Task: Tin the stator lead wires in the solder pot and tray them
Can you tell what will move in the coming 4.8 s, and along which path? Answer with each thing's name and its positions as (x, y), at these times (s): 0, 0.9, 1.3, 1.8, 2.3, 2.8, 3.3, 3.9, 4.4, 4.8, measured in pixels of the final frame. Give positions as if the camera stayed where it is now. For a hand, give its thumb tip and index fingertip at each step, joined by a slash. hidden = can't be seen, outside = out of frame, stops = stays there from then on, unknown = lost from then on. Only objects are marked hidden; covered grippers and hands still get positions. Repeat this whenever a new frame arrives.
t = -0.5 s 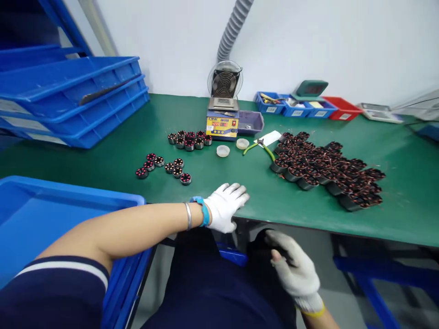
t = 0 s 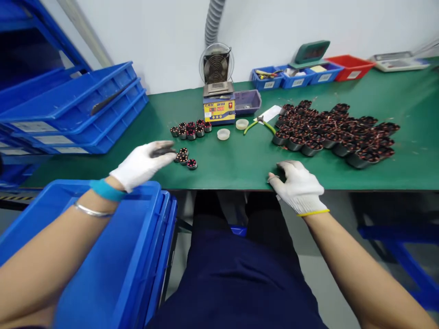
small stator with pink-red windings: (192, 164) (194, 173) (228, 138) (245, 146) (241, 145) (245, 155) (250, 157) (252, 154) stops
round cream jar half: (242, 123) (242, 123) (242, 123) (242, 123) (242, 123) (242, 123) (233, 124) (223, 124) (226, 124) (238, 119)
round white jar half: (224, 134) (224, 134) (224, 134) (224, 134) (224, 134) (224, 134) (224, 134) (220, 130) (224, 130) (235, 124)
left hand: (159, 154)/(156, 142) (178, 168)/(173, 174) (214, 126)/(208, 135) (232, 132)/(224, 138) (231, 140)/(224, 140) (233, 154)/(231, 156) (233, 159)/(232, 160) stops
right hand: (252, 172)/(258, 164) (215, 155)/(211, 150) (216, 146)/(215, 128) (228, 144)/(228, 138) (231, 144)/(228, 137) (231, 128)/(233, 114) (218, 121)/(225, 115) (204, 137)/(202, 121) (208, 139)/(206, 125) (216, 134)/(218, 120)

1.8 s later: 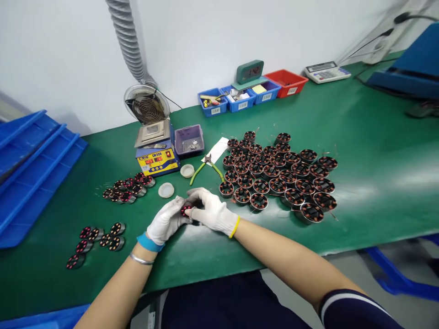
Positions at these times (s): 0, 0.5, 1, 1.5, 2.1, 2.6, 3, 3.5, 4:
small stator with pink-red windings: (187, 210) (184, 208) (190, 219) (196, 219) (198, 214) (199, 212) (197, 213) (196, 212) (179, 195)
round cream jar half: (187, 171) (187, 171) (187, 171) (178, 173) (167, 175) (172, 171) (185, 162) (193, 147) (182, 159)
round white jar half: (166, 190) (166, 190) (166, 190) (166, 190) (163, 184) (170, 179) (182, 169) (193, 153) (183, 164)
left hand: (166, 201)/(164, 202) (169, 208)/(166, 200) (174, 224)/(176, 222) (176, 230)/(179, 225) (178, 230)/(178, 225) (177, 230)/(180, 225) (176, 229)/(177, 227) (175, 225)/(178, 223) (158, 198)/(163, 198)
right hand: (167, 211)/(168, 202) (171, 210)/(168, 200) (168, 190)/(168, 171) (163, 168)/(171, 157) (147, 195)/(144, 173) (155, 192)/(152, 174) (164, 183)/(165, 164) (171, 165)/(176, 150) (156, 203)/(160, 197)

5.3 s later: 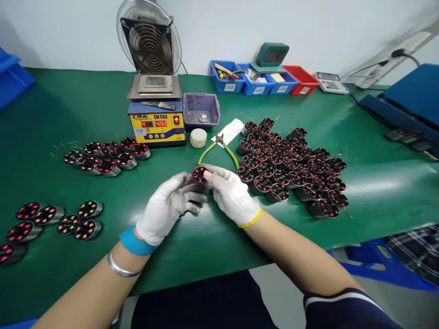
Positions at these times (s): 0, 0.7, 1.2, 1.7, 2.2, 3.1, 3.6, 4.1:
small stator with pink-red windings: (200, 175) (199, 177) (201, 179) (187, 116) (177, 53) (168, 59) (161, 54) (148, 138)
left hand: (169, 172)/(180, 179) (157, 181)/(152, 187) (148, 181)/(147, 192) (187, 185)/(185, 180) (191, 186)/(188, 176) (192, 187)/(189, 178) (183, 175)/(179, 161) (148, 161)/(119, 146)
right hand: (184, 172)/(179, 167) (181, 178)/(180, 170) (182, 178)/(181, 170) (163, 120)/(160, 109) (144, 59)/(149, 59) (138, 67)/(141, 65) (131, 59)/(135, 56) (124, 143)/(120, 124)

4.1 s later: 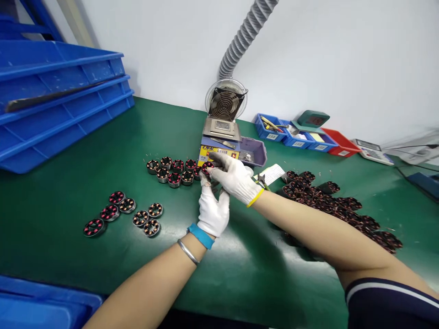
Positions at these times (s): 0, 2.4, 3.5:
small stator with pink-red windings: (208, 169) (241, 114) (245, 154)
left hand: (204, 188)/(182, 169) (221, 201)/(207, 181) (217, 188)/(206, 175)
right hand: (189, 168)/(187, 152) (213, 116)/(215, 117) (218, 144)/(226, 153)

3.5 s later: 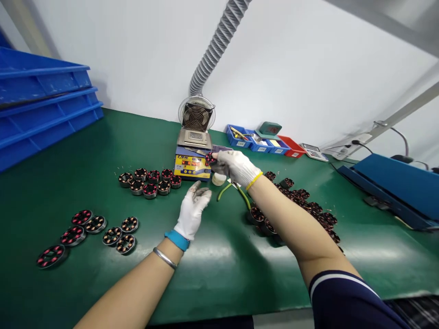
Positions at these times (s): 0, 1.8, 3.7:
left hand: (190, 191)/(181, 181) (198, 195)/(191, 187) (105, 231)/(96, 209)

